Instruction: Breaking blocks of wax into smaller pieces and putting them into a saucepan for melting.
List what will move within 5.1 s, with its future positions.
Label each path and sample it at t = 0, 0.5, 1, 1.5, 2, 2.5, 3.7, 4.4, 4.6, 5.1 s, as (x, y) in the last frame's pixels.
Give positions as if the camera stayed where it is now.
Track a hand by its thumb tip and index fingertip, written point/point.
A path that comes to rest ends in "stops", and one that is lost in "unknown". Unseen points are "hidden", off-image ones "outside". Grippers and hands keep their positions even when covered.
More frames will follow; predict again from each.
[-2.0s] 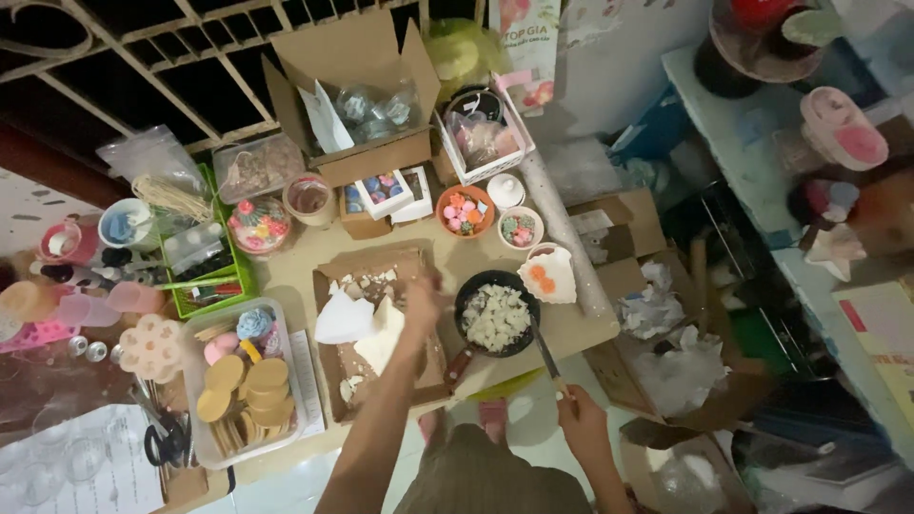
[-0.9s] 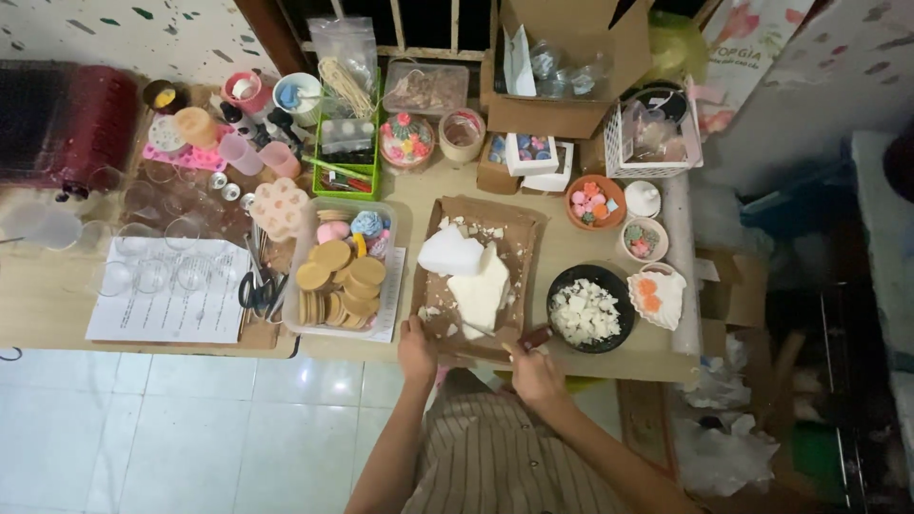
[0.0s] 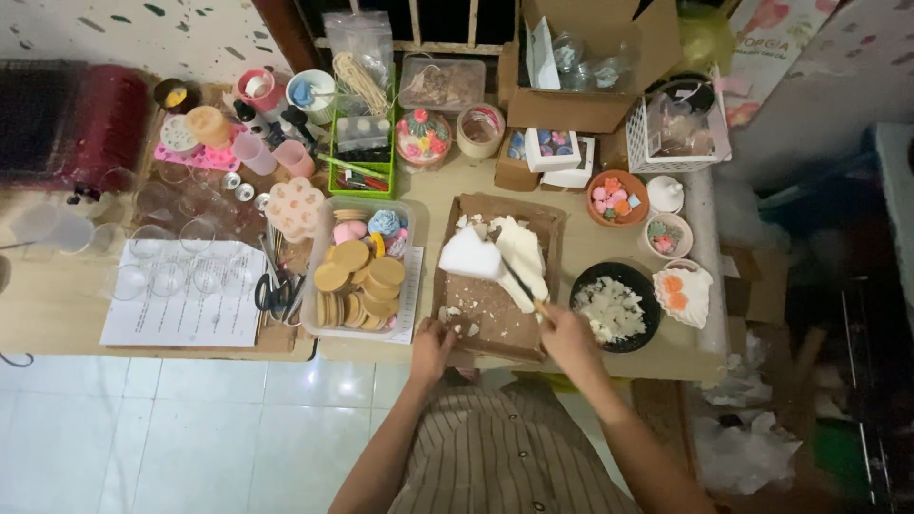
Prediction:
knife with wooden handle: (530, 294) (539, 328) (540, 300) (495, 234) (498, 234) (502, 235) (606, 373) (595, 182) (565, 158) (534, 173)
shallow cardboard tray: (498, 277) (494, 274) (491, 272) (489, 266) (487, 261) (491, 265) (498, 278) stops
large cream wax slab: (521, 260) (501, 265) stops
left hand: (451, 333)/(443, 328) (439, 332)/(442, 326) (441, 335)/(431, 321) (435, 339)/(433, 320) (425, 338)/(430, 326) (434, 334)/(443, 306) (558, 348)/(542, 343) (595, 345)/(592, 317) (639, 465)/(654, 380) outside/(759, 502)
right hand: (545, 323)/(539, 303) (559, 361)/(557, 352) (549, 328)/(548, 319) (508, 246)/(511, 244) (501, 240)/(502, 240) (515, 252)/(512, 252) (612, 395)/(601, 392) (608, 220)/(603, 214) (576, 187)/(572, 192) (559, 194)/(558, 202)

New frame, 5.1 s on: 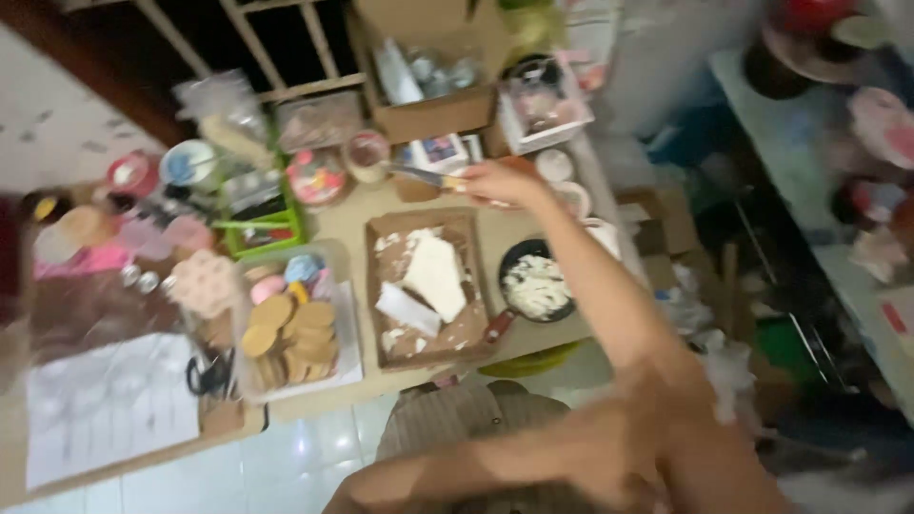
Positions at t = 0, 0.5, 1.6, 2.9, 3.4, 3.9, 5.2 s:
knife with wooden handle: (433, 178) (469, 237) hidden (481, 258) (477, 233) hidden (485, 268)
left hand: (650, 468)/(687, 402) (410, 340)/(396, 324) (404, 354)/(386, 344) (401, 357)/(394, 343) (402, 372)/(383, 356) (396, 366)/(383, 356) (425, 349)/(410, 349)
right hand: (461, 192)/(463, 198) (492, 243)/(480, 238) (452, 234)/(451, 233) (502, 273)/(503, 268) (497, 242)/(499, 242) (470, 221)/(473, 221) (498, 284)/(499, 288)

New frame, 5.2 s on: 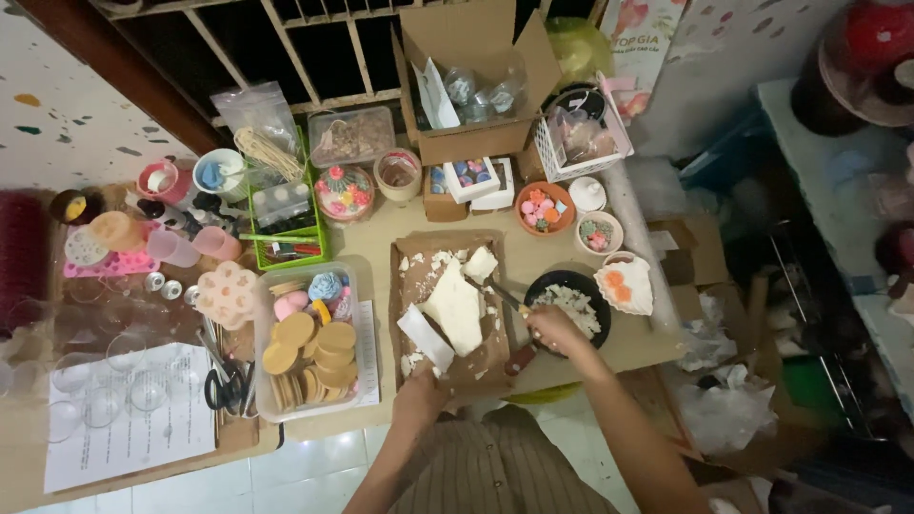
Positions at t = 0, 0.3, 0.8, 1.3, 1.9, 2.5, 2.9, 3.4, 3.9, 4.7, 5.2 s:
knife with wooden handle: (514, 303) (502, 294) (493, 291) (542, 326) (606, 382) (583, 360) (582, 356) (582, 359) (595, 349) (575, 353) (577, 361)
small cream wax chunk: (480, 264) (480, 264) (483, 251) (533, 266) (563, 325) (556, 340) (556, 340) (556, 340) hidden hidden hidden
left hand: (450, 386)/(435, 384) (462, 289)/(455, 270) (477, 271)/(470, 245) (523, 297)/(522, 264) (559, 337)/(556, 331) (546, 370)/(531, 346) (521, 375)/(518, 368) (522, 370)/(517, 374) (524, 370)/(522, 375) (538, 375)/(524, 378) (537, 383)/(532, 387)
right hand: (527, 321)/(528, 325) (515, 310)/(511, 316) (503, 303)/(494, 312) (548, 344)/(537, 347) (606, 401)/(593, 409) (591, 406)/(593, 366) (593, 396)/(589, 359) (591, 392)/(589, 363) (601, 376)/(591, 367) (594, 386)/(586, 359) (588, 399)/(587, 365)

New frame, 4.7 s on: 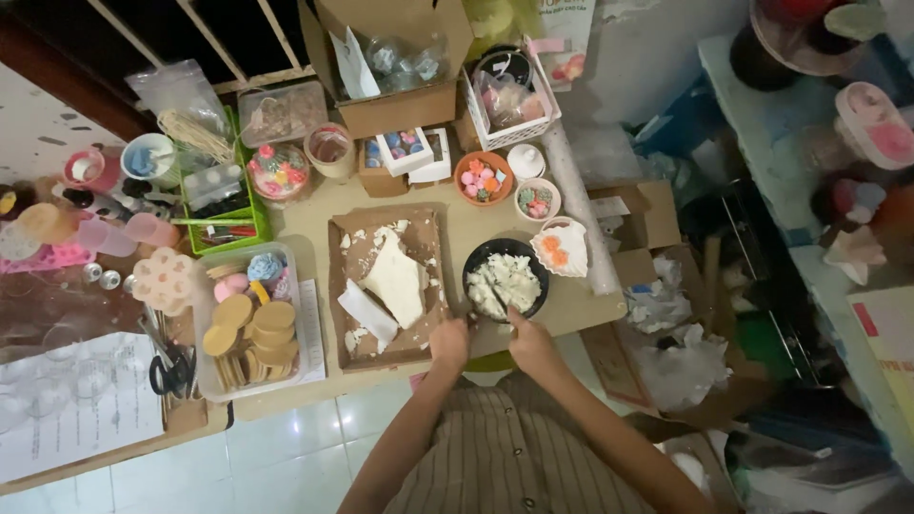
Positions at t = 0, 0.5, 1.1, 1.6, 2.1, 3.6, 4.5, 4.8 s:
black saucepan: (506, 280) (507, 281) (509, 282) (508, 282) (507, 283) (489, 282) (499, 279) (487, 274)
left hand: (473, 328)/(461, 332) (474, 337)/(471, 341) (491, 336)/(477, 341) (490, 333)/(476, 338) (488, 335)/(474, 338) (477, 335)/(467, 340) (474, 330)/(469, 334) (479, 328)/(464, 329)
right hand: (519, 331)/(512, 306) (514, 345)/(515, 313) (515, 344)/(516, 313) (511, 350)/(513, 318) (516, 331)/(515, 328) (499, 348)/(505, 309) (518, 336)/(522, 335) (523, 323)/(516, 311)

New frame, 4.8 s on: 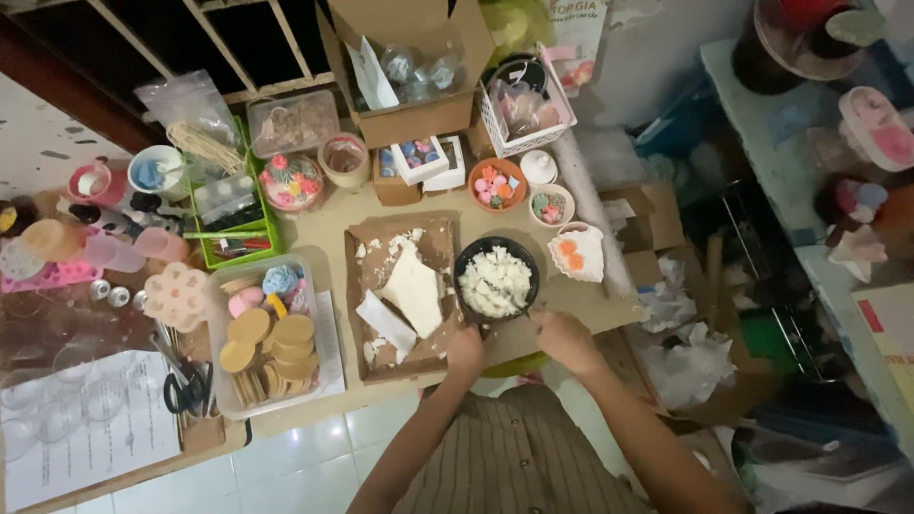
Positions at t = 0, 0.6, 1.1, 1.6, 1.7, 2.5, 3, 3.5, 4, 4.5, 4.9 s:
knife with wooden handle: (518, 307) (523, 302) (509, 290) stops
white shell dish with orange flowers: (577, 253) (577, 253) (577, 253) (577, 253) (577, 253) (705, 236) (585, 249) (574, 244) stops
left hand: (493, 334)/(478, 336) (494, 348)/(480, 329) (522, 303)/(513, 295) (489, 293)/(482, 282) (471, 293)/(469, 296) (604, 293)/(577, 259) (564, 283)/(560, 285) (547, 282)/(545, 281) (545, 284)/(545, 284) (584, 252)/(575, 238) (676, 221)/(666, 200)
right hand: (540, 329)/(531, 317) (531, 317)/(524, 294) (510, 313)/(506, 284) (615, 265)/(607, 265) (604, 269)/(606, 275) (704, 264)/(703, 270) (604, 263)/(606, 274) (599, 219)/(599, 216) (573, 194)/(560, 184) (518, 206)/(505, 193) (514, 173)/(511, 161)

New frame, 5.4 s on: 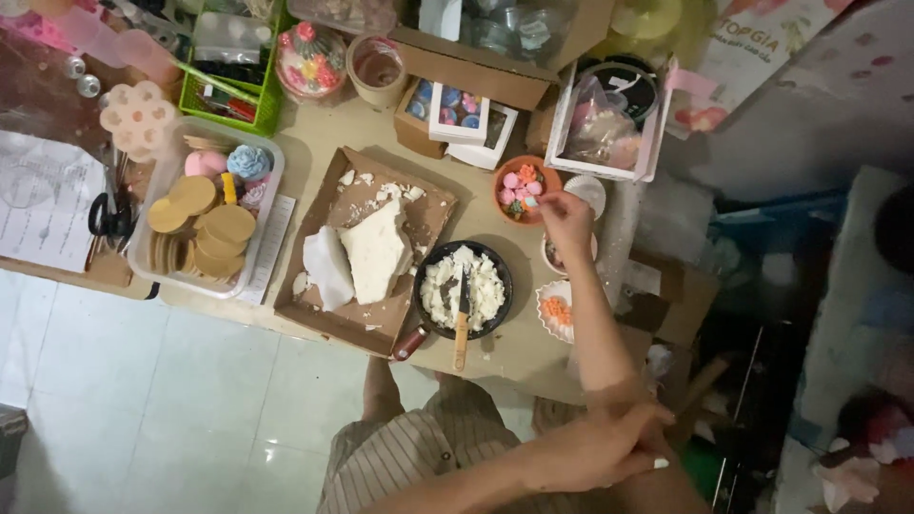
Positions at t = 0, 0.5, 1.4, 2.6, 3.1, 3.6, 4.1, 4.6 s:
small white label: (531, 201) (537, 220) (558, 199) hidden hidden hidden hidden hidden
left hand: (653, 461)/(666, 415) (665, 482)/(689, 434) (655, 447)/(676, 387) (631, 439)/(653, 397) (624, 442)/(652, 405) (617, 441)/(643, 406) (615, 444)/(646, 407) (589, 481)/(632, 465)
right hand: (543, 203)/(543, 200) (546, 229)/(541, 211) (562, 198)/(567, 192) (522, 210)/(520, 188) (532, 206)/(531, 183) (532, 218)/(524, 214) (539, 213)/(519, 184) (554, 218)/(556, 216)

